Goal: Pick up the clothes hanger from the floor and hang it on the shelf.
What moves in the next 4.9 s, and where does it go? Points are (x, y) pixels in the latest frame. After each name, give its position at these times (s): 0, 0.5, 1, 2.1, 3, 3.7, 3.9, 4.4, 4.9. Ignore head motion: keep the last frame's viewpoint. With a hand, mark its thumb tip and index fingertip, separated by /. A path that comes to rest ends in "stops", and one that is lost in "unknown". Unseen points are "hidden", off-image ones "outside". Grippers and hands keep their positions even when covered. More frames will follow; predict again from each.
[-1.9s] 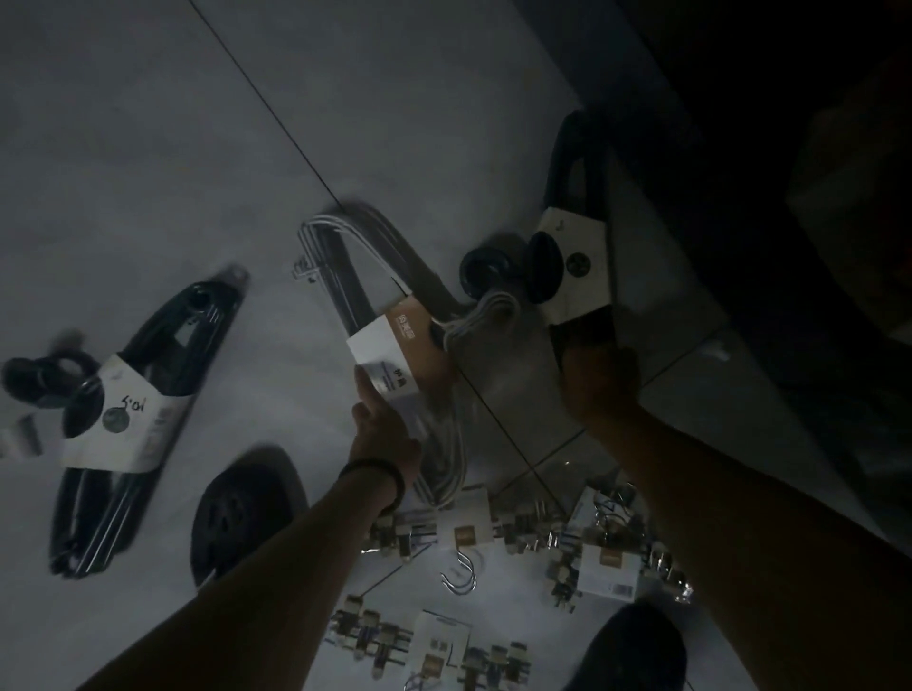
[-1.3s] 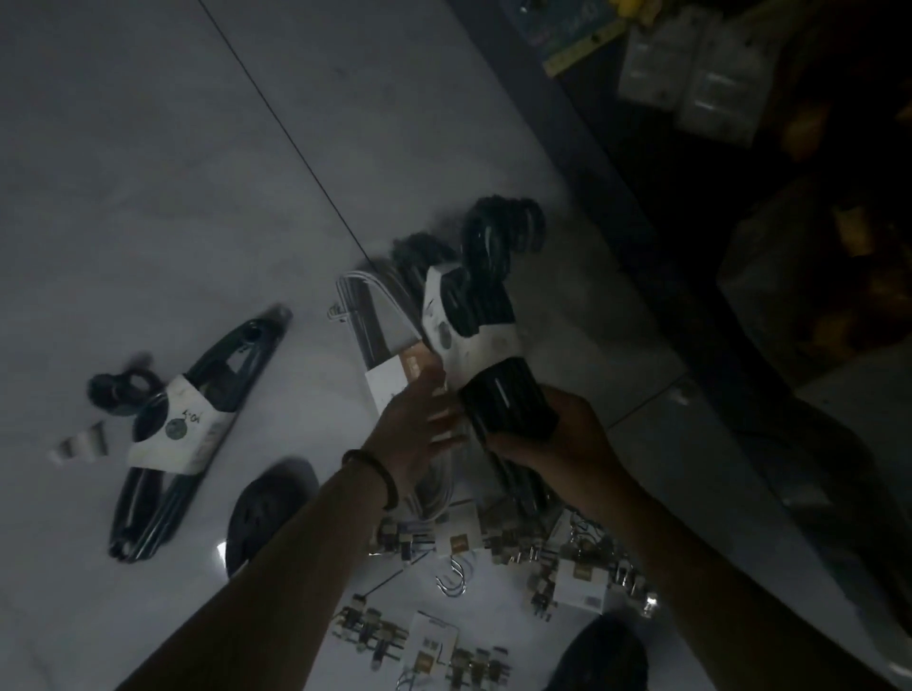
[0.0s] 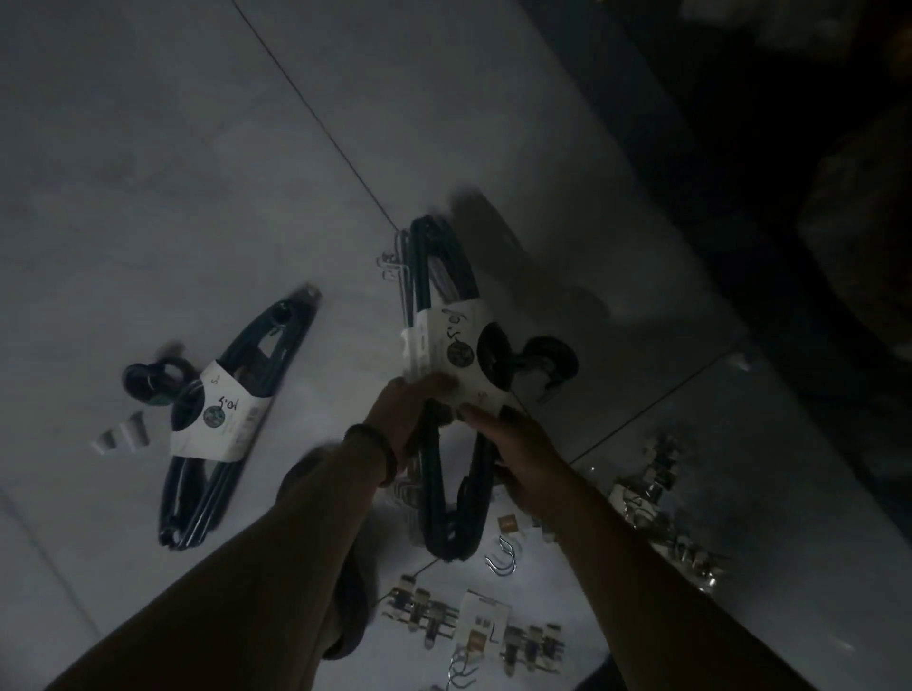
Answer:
white hanger pack with brown label: (409, 353) (636, 473) hidden hidden hidden hidden hidden hidden hidden
dark green hanger pack: (459, 356) (798, 461) hidden hidden hidden hidden hidden hidden hidden
left hand: (455, 389)/(454, 386) outside/(757, 533) unknown
right hand: (458, 418)/(458, 412) outside unknown

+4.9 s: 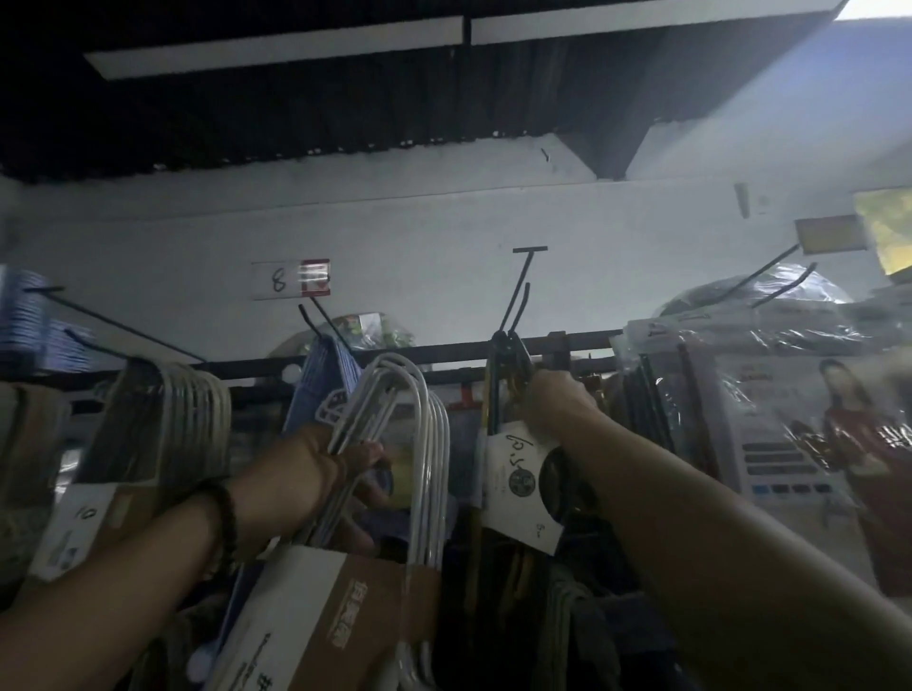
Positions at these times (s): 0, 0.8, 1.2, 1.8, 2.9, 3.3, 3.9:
white hanger pack with brown label: (335, 613) outside outside outside (53, 526) stops
dark green hanger pack: (522, 484) (519, 461) stops
left hand: (376, 445)/(384, 463) (135, 470)/(143, 510) outside outside/(22, 412) outside unknown
right hand: (534, 412)/(545, 410) (188, 439)/(206, 453) (6, 393)/(4, 402) (77, 366)/(79, 372) outside unknown

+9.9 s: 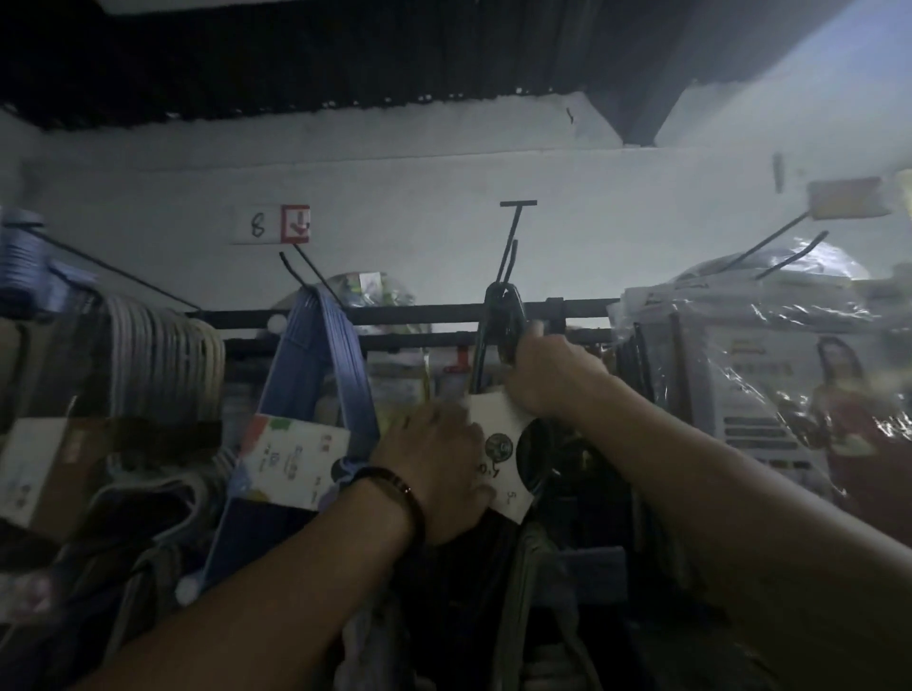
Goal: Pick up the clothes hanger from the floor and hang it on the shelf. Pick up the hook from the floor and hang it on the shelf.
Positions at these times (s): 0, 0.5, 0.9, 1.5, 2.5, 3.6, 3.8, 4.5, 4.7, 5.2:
dark green hanger pack: (499, 450) (272, 604) hidden hidden hidden hidden hidden hidden hidden hidden
right hand: (508, 369)/(529, 333) outside unknown

